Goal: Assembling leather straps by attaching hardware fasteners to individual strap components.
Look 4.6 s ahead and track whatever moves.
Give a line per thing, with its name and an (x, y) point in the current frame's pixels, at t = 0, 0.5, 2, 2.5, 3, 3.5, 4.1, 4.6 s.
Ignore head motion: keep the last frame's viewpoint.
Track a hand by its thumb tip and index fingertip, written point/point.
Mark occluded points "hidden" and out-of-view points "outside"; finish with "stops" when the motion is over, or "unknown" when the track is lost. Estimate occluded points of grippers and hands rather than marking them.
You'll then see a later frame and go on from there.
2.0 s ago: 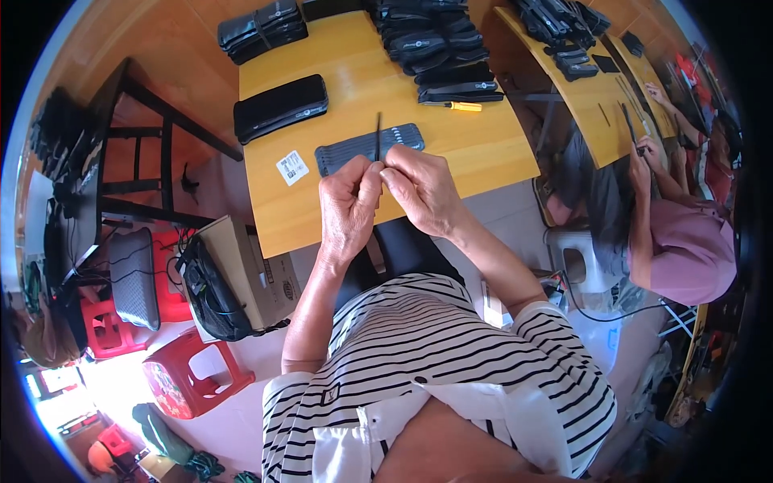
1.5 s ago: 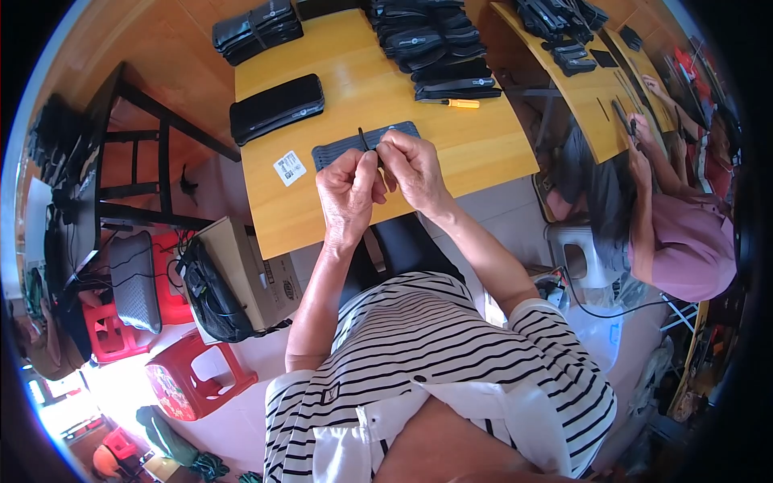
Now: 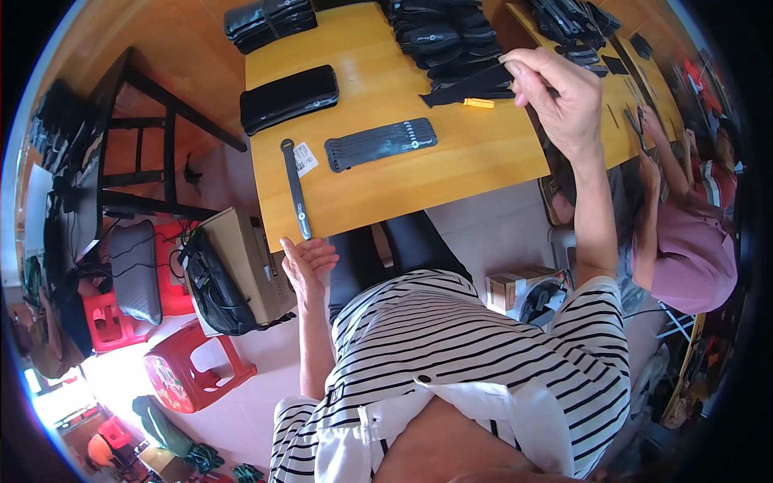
black logo strap: (465, 81) (407, 226) (387, 155) stops
left hand: (283, 237)/(320, 243) (402, 220)/(384, 180) (336, 167)/(335, 169) stops
right hand: (511, 68)/(510, 62) (432, 224)/(423, 219) (435, 146)/(435, 144) (438, 146)/(441, 137) stops

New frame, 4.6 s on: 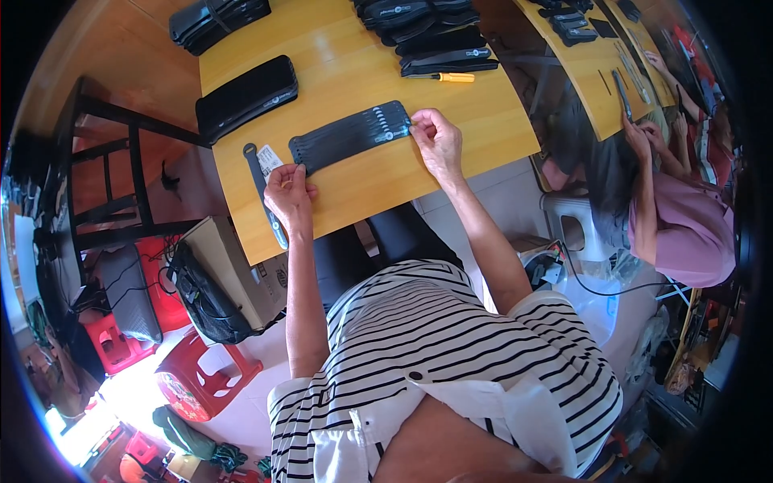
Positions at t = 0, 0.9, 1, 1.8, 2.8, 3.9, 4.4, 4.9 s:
black logo strap (stuck-together stack): (261, 188) (261, 188) (261, 188) (261, 188) (254, 187) (307, 164) (311, 166) (299, 168)
yellow-handled screwdriver: (448, 77) (448, 77) (448, 77) (448, 77) (448, 77) (415, 205) (384, 200) (401, 228)
right hand: (412, 128)/(415, 119) (413, 128)/(415, 118) (413, 127)/(415, 118) (399, 126)/(402, 104) (413, 118)/(414, 111) (390, 211)/(381, 179) (381, 203)/(364, 186) (401, 217)/(371, 192)

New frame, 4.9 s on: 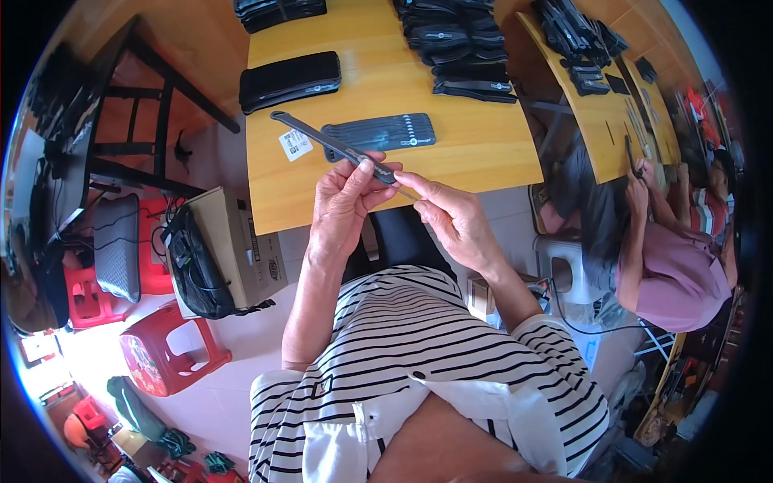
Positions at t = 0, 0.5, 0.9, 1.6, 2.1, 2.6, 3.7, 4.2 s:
black logo strap (stuck-together stack): (335, 145) (330, 144) (328, 145) (324, 160) (317, 168) (315, 171) (304, 150) (310, 127)
left hand: (362, 161)/(381, 156) (367, 162)/(380, 156) (368, 161)/(380, 155) (374, 156)/(377, 151) (373, 154)/(374, 149) (378, 154)/(375, 148) (378, 160)/(371, 158) (378, 164)/(373, 163)
right hand: (421, 202)/(401, 172) (422, 205)/(404, 176) (426, 204)/(405, 173) (420, 198)/(399, 158) (410, 187)/(401, 153) (402, 188)/(400, 152) (406, 184)/(393, 165) (417, 184)/(385, 157)

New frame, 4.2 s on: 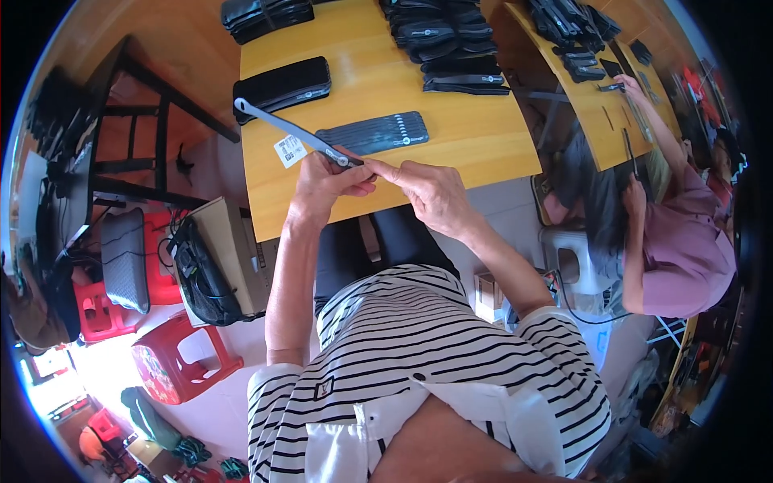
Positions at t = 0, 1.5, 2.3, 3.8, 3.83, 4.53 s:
black logo strap (stuck-together stack): (300, 134) (348, 121) (310, 149) (385, 155) (386, 153) (360, 141)
yellow-handled screwdriver: hidden (430, 212) (464, 110) (472, 100) stops
left hand: (367, 166)/(364, 165) (374, 169)/(370, 179) (317, 187)/(321, 199) (390, 169)/(382, 193) (390, 168)/(381, 193) (324, 137)/(325, 167)
right hand: (408, 183)/(373, 159) (408, 189)/(384, 168) (467, 116)/(458, 103) (397, 176)/(404, 195) (397, 175)/(404, 195) (467, 118)/(473, 146)

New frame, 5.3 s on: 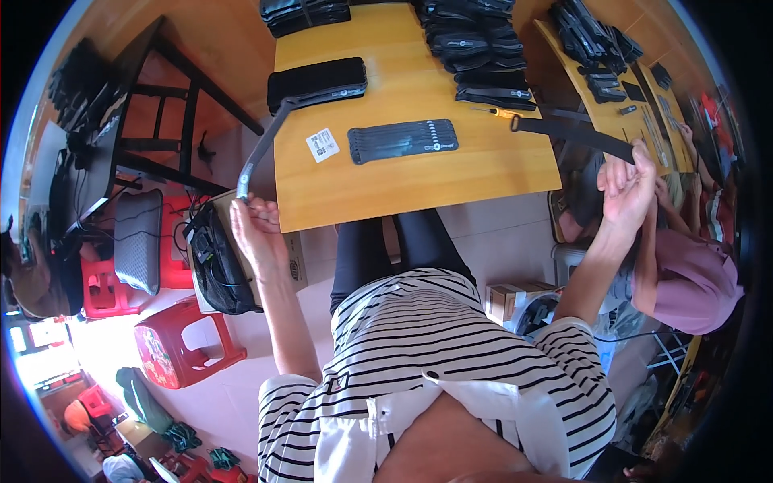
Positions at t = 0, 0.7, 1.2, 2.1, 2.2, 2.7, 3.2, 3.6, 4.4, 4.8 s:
black logo strap (stuck-together stack): (261, 149) (304, 182) stops
black logo strap: (574, 133) (540, 131) (403, 196) (409, 169) (407, 161) (407, 153) stops
left hand: (236, 202)/(250, 199) (304, 230)/(338, 247) (379, 186)/(405, 186) (353, 173)/(354, 170) (352, 166)/(351, 164) (353, 157)/(352, 159) stops
right hand: (640, 143)/(633, 167) (577, 160)/(574, 150) (470, 216)/(465, 196) (462, 165)/(465, 166) (460, 157)/(462, 157) (457, 148)/(458, 150) stops

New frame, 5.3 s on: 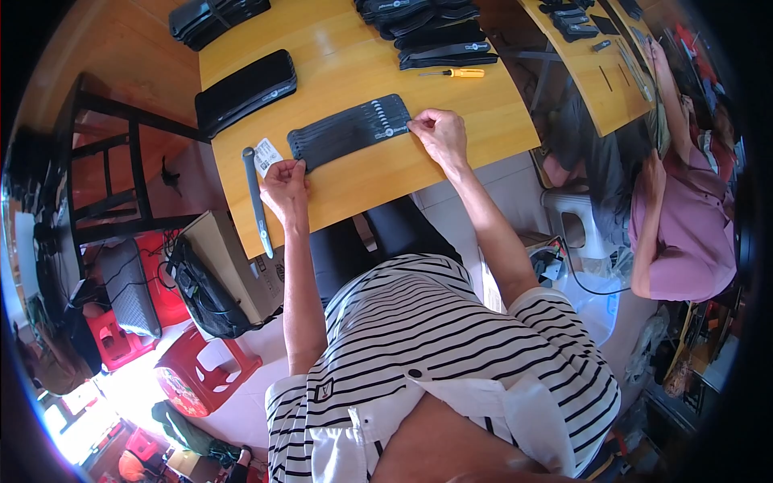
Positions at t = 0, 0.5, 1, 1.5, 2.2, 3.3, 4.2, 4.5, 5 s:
black logo strap (stuck-together stack): (256, 202) (256, 202) (256, 188) (259, 203) (318, 207) (357, 148) stops
left hand: (301, 160)/(299, 164) (302, 159)/(299, 163) (263, 205)/(247, 201) (267, 221)/(260, 218) (273, 207)/(278, 200) (302, 164)/(301, 168) stops
right hand: (411, 124)/(417, 124) (410, 121)/(416, 123) (448, 154)/(449, 152) (400, 202)/(401, 198) (387, 198)/(387, 196) (413, 127)/(416, 129) stops

